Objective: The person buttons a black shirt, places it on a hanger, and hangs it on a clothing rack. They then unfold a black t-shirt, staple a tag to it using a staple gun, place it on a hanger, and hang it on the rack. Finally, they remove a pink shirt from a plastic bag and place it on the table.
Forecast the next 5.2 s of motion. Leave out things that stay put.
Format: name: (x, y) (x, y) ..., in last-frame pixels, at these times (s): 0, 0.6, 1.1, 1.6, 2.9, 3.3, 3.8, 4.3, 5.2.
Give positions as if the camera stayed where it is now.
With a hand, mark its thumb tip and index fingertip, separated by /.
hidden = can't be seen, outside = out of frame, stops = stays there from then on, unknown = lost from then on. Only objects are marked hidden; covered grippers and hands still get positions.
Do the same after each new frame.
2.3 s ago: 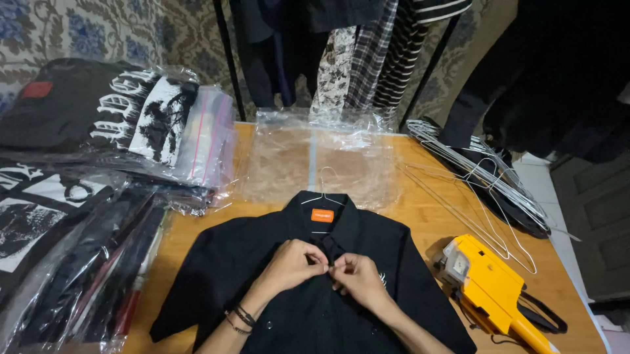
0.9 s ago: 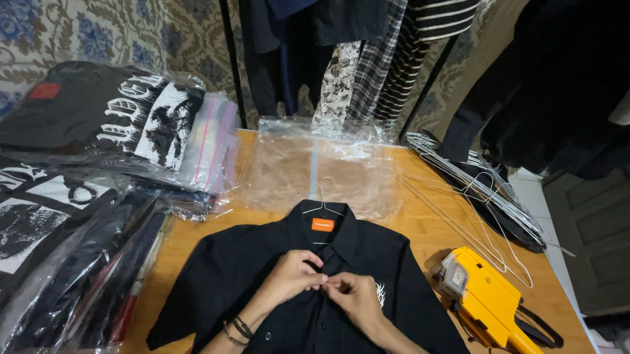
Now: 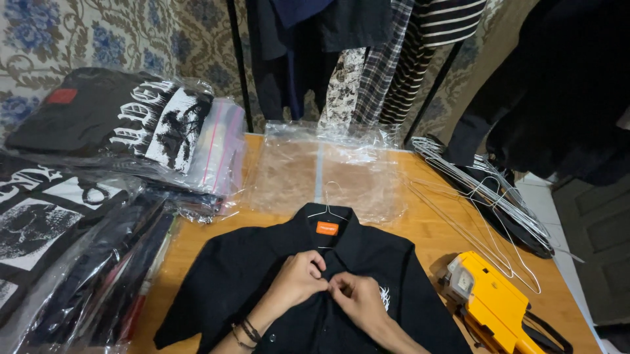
black button-up shirt: (317, 303) (317, 303) (318, 303) (318, 310) (319, 316) (318, 316) (318, 315) stops
left hand: (325, 284)/(321, 272) (324, 281)/(322, 270) (324, 281)/(318, 270) (325, 284)/(321, 269) (323, 285)/(311, 271) (314, 258)/(315, 249) (317, 249)/(315, 249) (323, 250)/(323, 253) (320, 261)/(321, 254)
right hand: (332, 289)/(332, 286) (330, 284)/(333, 284) (332, 284)/(331, 284) (332, 284)/(331, 287) (331, 286)/(334, 287) (340, 270)/(341, 254) (335, 261)/(330, 252) (331, 261)/(328, 249) (331, 266)/(328, 259)

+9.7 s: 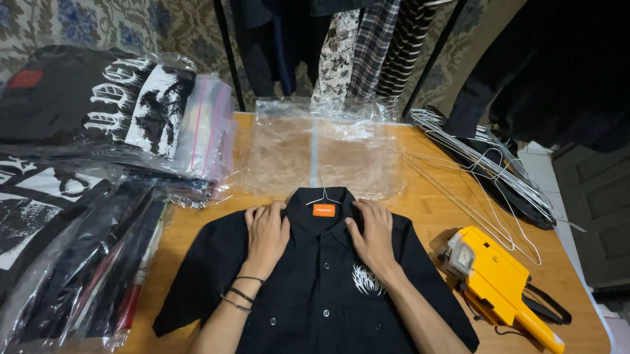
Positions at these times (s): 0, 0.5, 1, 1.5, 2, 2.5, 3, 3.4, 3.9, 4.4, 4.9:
black button-up shirt: (319, 293) (319, 293) (316, 299) (318, 295) (327, 270) (357, 219) (352, 129) (420, 108) outside hidden hidden
white wire hanger: (325, 202) (341, 204) (361, 177) (396, 92) (385, 59) (362, 91) (355, 74) (399, 128) outside hidden hidden
left hand: (286, 219)/(284, 206) (293, 223)/(294, 212) (275, 217)/(266, 193) (270, 152)/(253, 130) (260, 93)/(245, 89) (284, 156)/(273, 159) (280, 114)/(264, 131) (358, 67)/(348, 95) (605, 68)/(528, 97) outside outside
right hand: (348, 220)/(356, 203) (350, 217)/(356, 195) (362, 180)/(364, 180) (399, 91)/(408, 88) (457, 118)/(462, 100) (432, 103)/(435, 101) (405, 79)/(407, 71) (414, 179)/(426, 160) outside unknown

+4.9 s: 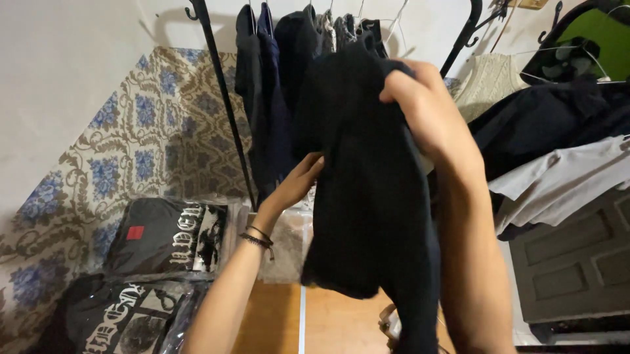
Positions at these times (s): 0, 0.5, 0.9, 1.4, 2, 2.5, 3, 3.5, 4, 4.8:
black button-up shirt: (372, 187) (385, 180) (388, 198) (392, 224) (392, 238) (375, 238) (304, 216) (253, 172) (268, 151) (247, 129)
white wire hanger: (389, 47) (397, 35) (379, 73) (392, 99) (395, 120) (377, 125) (307, 104) (236, 30) outside outside
navy blue shirt: (278, 108) (278, 108) (278, 108) (281, 98) (304, 87) (300, 120) stops
dark gray shirt: (251, 98) (251, 98) (251, 98) (251, 98) (251, 98) (276, 71) (285, 54) (285, 54) (282, 75) (274, 82)
left hand: (319, 160)/(327, 153) (277, 171)/(278, 162) (285, 116)/(268, 100) (290, 98)/(280, 77) (313, 84)/(308, 66) (296, 91)/(293, 73) (205, 91)/(204, 95) (259, 143)/(244, 122) (219, 55)/(226, 40) (225, 77)/(221, 61)
right hand: (394, 86)/(387, 69) (412, 70)/(409, 64) (388, 107)/(372, 95) (406, 136)/(392, 119) (407, 164)/(389, 148) (389, 163)/(370, 154) (323, 145)/(307, 140) (246, 64)/(239, 69) (278, 92)/(292, 80) (281, 99)/(281, 96)

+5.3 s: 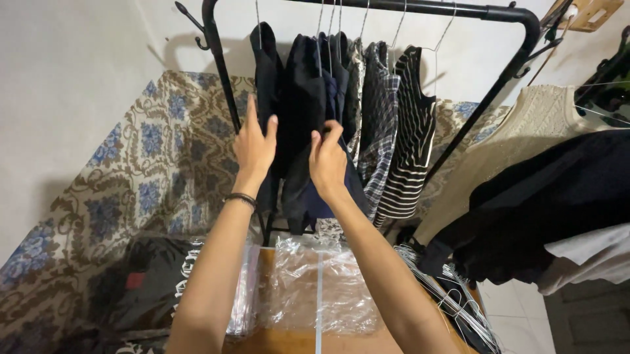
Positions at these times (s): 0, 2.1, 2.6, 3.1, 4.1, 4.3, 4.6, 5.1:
black button-up shirt: (270, 128) (281, 178) stops
dark gray shirt: (303, 118) (308, 180) stops
left hand: (272, 117)/(249, 94) outside unknown
right hand: (314, 133)/(325, 128) outside/(330, 352) outside unknown

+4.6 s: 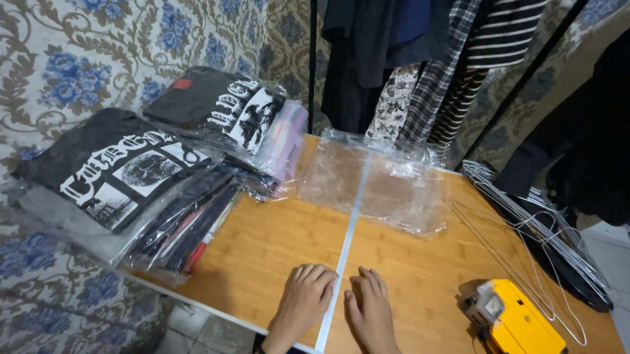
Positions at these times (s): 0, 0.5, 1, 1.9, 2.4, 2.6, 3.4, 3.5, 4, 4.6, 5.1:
bagged black printed t-shirt with red label: (217, 108) (217, 108) (217, 108) (203, 98) (227, 119) (252, 123) (346, 248) (335, 252) (311, 274) (313, 279) (315, 280)
left hand: (331, 282)/(334, 276) (326, 274)/(329, 269) (269, 226)/(272, 216) (223, 95)/(226, 94) (263, 143)/(262, 138) (281, 189)/(265, 154) (291, 254)/(299, 250) (279, 255)/(286, 250) (269, 264)/(259, 254) (261, 245)/(258, 264) (253, 237)/(253, 259)
right hand: (349, 291)/(354, 278) (346, 286)/(358, 264) (296, 240)/(299, 210) (281, 150)/(287, 142) (279, 124)/(273, 129) (300, 130)/(290, 131) (400, 250)/(397, 235) (389, 261)/(390, 251) (379, 278)/(388, 269) (433, 261)/(407, 255) (398, 267)/(400, 256)

